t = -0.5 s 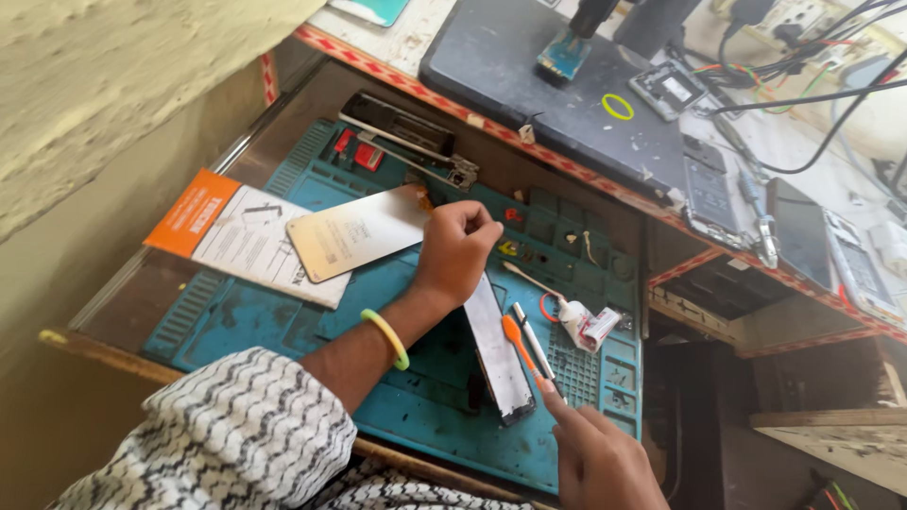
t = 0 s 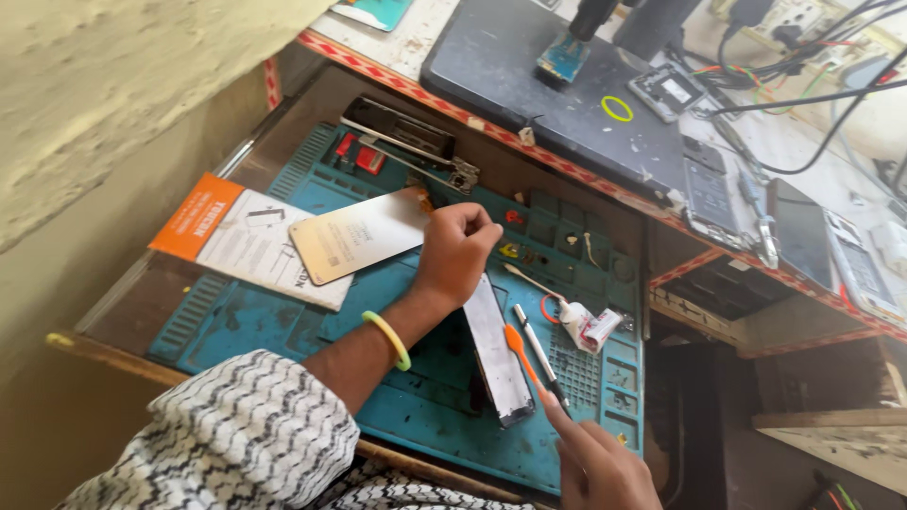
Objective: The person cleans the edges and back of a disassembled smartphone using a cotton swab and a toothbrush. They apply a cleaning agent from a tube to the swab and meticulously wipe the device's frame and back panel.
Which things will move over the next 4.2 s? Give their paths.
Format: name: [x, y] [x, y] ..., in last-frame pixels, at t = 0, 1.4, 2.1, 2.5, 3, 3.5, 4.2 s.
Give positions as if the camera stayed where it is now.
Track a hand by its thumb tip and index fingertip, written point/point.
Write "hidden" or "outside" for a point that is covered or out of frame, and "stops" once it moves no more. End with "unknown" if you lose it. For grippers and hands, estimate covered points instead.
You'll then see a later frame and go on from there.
orange and teal toothbrush: [536, 378] [579, 395] [549, 414] [573, 406] [557, 429] [561, 438] [541, 388]
right hand: [564, 441]/[544, 382] [603, 451]/[601, 397] [580, 465]/[570, 417] [613, 474]/[601, 422] [602, 497]/[574, 440] [601, 499]/[581, 450] [584, 462]/[557, 403]

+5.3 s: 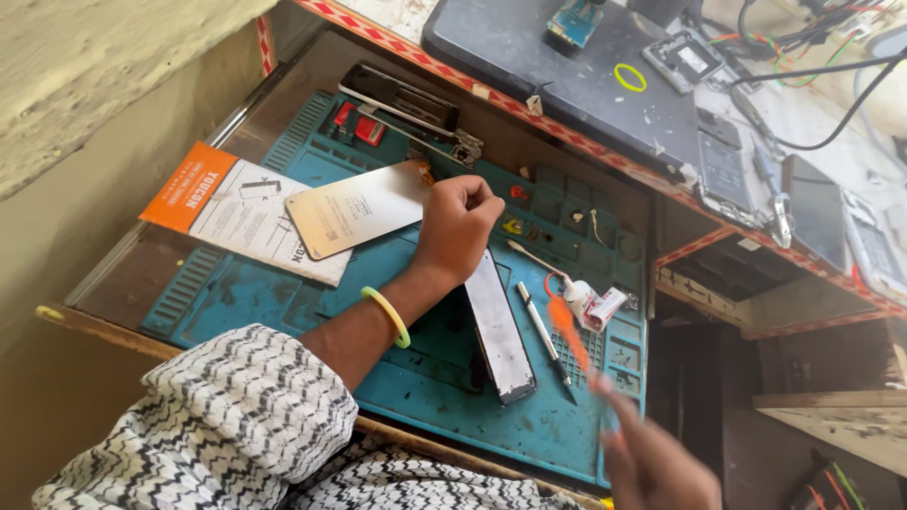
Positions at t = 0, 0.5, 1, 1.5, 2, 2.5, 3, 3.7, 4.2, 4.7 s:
orange and teal toothbrush: [582, 358] [532, 255] [519, 282] [590, 279] [611, 275] [601, 294] [602, 254] [589, 249] [583, 247] [595, 248]
disassembled smartphone frame: [497, 326] [498, 321] [498, 320] [513, 323] [532, 323] [534, 317] [542, 317] stops
left hand: [498, 199]/[487, 218] [503, 196]/[493, 217] [502, 198]/[491, 219] [519, 214]/[514, 220] [544, 237]/[550, 170] [561, 283]/[583, 250] [567, 290]/[604, 258] [563, 289]/[601, 255] stops
right hand: [604, 419]/[609, 366] [549, 321]/[545, 271] [539, 339]/[531, 291] [581, 340]/[592, 300] [557, 328]/[564, 309] [614, 326]/[613, 309] [639, 273]/[636, 246] [635, 271]/[629, 241] [627, 271]/[618, 239] [634, 267]/[628, 237]

